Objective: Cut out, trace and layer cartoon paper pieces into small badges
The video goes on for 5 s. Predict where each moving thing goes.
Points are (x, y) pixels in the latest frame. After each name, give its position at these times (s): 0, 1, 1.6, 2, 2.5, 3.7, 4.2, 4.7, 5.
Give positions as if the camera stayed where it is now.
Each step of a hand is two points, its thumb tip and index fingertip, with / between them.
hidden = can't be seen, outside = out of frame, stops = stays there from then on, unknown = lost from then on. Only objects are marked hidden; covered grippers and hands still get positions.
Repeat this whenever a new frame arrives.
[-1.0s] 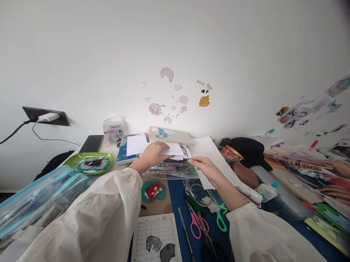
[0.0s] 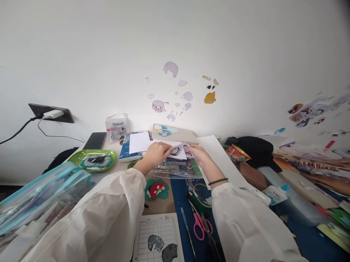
clear and blue zip pouch of craft tools: (38, 211) (38, 211) (38, 211) (38, 211) (38, 211) (38, 211) (57, 216) (57, 219) (58, 220)
light gray paper cutout: (156, 243) (156, 243) (160, 247) (161, 244) (161, 245) (156, 256) stops
dark gray paper cutout: (170, 253) (170, 253) (175, 254) (174, 256) (175, 254) (173, 260) stops
white paper with black line drawing: (178, 151) (172, 160) stops
left hand: (173, 153)/(171, 150) (159, 246)/(164, 243) (157, 254)/(161, 248) (156, 252)/(161, 240) (154, 252)/(158, 236) (2, 257)/outside (20, 242)/(5, 241) unknown

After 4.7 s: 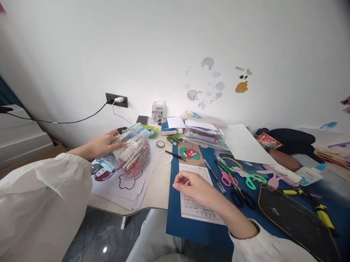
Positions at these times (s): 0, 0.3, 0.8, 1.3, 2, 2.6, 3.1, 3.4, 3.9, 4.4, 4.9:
clear and blue zip pouch of craft tools: (130, 152) (131, 152) (133, 146) (135, 143) (133, 139) (134, 133) (132, 138) (131, 140) (130, 140) (131, 151) (117, 148)
printed sheet with red-hat cartoon parts: (116, 179) (116, 179) (116, 179) (116, 179) (117, 172) (146, 171) (174, 166) (192, 167) (196, 172) (198, 175) (196, 173)
right hand: (174, 185)/(176, 188) (176, 183)/(178, 186) (157, 167)/(155, 166) (150, 168)/(150, 166) (137, 178)/(135, 175) (174, 178)/(168, 169) (204, 171)/(200, 163) (225, 173)/(220, 164) (228, 179)/(224, 171) stops

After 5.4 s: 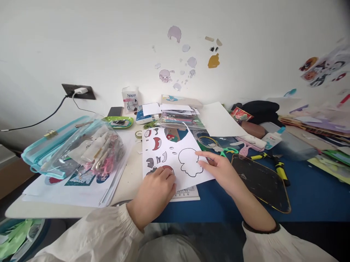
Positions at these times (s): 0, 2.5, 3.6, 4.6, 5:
printed sheet with red-hat cartoon parts: (171, 156) (228, 142) (172, 121) (170, 126) (170, 126)
left hand: (173, 184)/(173, 185) (173, 107)/(172, 109) (145, 131)/(145, 131) (159, 157)/(162, 154) (161, 166)/(164, 156)

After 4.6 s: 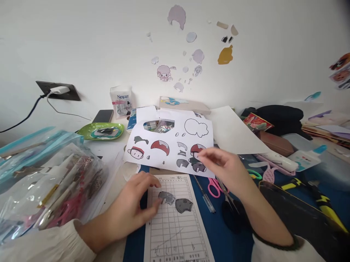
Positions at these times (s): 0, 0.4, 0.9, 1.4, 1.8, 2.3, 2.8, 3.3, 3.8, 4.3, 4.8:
light gray paper cutout: (166, 198) (166, 198) (169, 197) (167, 193) (167, 193) (166, 194) (165, 189) stops
dark gray paper cutout: (184, 205) (184, 205) (185, 205) (178, 202) (177, 203) (179, 204) (179, 204) (179, 206) (177, 203) (173, 203) (172, 204)
clear pen with black grip: (204, 194) (204, 194) (204, 194) (204, 194) (204, 194) (204, 194) (204, 194) (204, 194) (204, 194) (211, 191) (211, 204)
left hand: (156, 196)/(159, 190) (158, 207)/(163, 192) (162, 197)/(165, 192) (163, 192)/(163, 189) (164, 195)/(168, 191) (161, 197)/(165, 190) (160, 193)/(162, 188) (164, 202)/(165, 206) (170, 214)/(171, 212) (164, 212)/(169, 206) (166, 213)/(170, 208)
right hand: (202, 160)/(200, 161) (197, 215)/(186, 201) (194, 206)/(188, 203) (186, 205)/(184, 203) (179, 197)/(182, 198) (182, 192)/(180, 196) (191, 210)/(185, 199) (190, 209)/(183, 205) (200, 172)/(198, 174) (208, 178)/(215, 188) (211, 195)/(221, 201)

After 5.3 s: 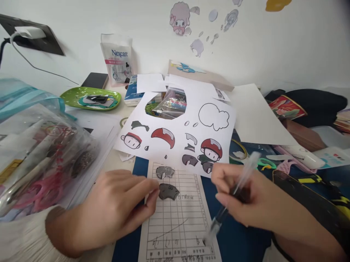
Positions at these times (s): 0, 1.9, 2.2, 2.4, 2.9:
clear pen with black grip: (232, 198) hidden (265, 193) (246, 174) (244, 180)

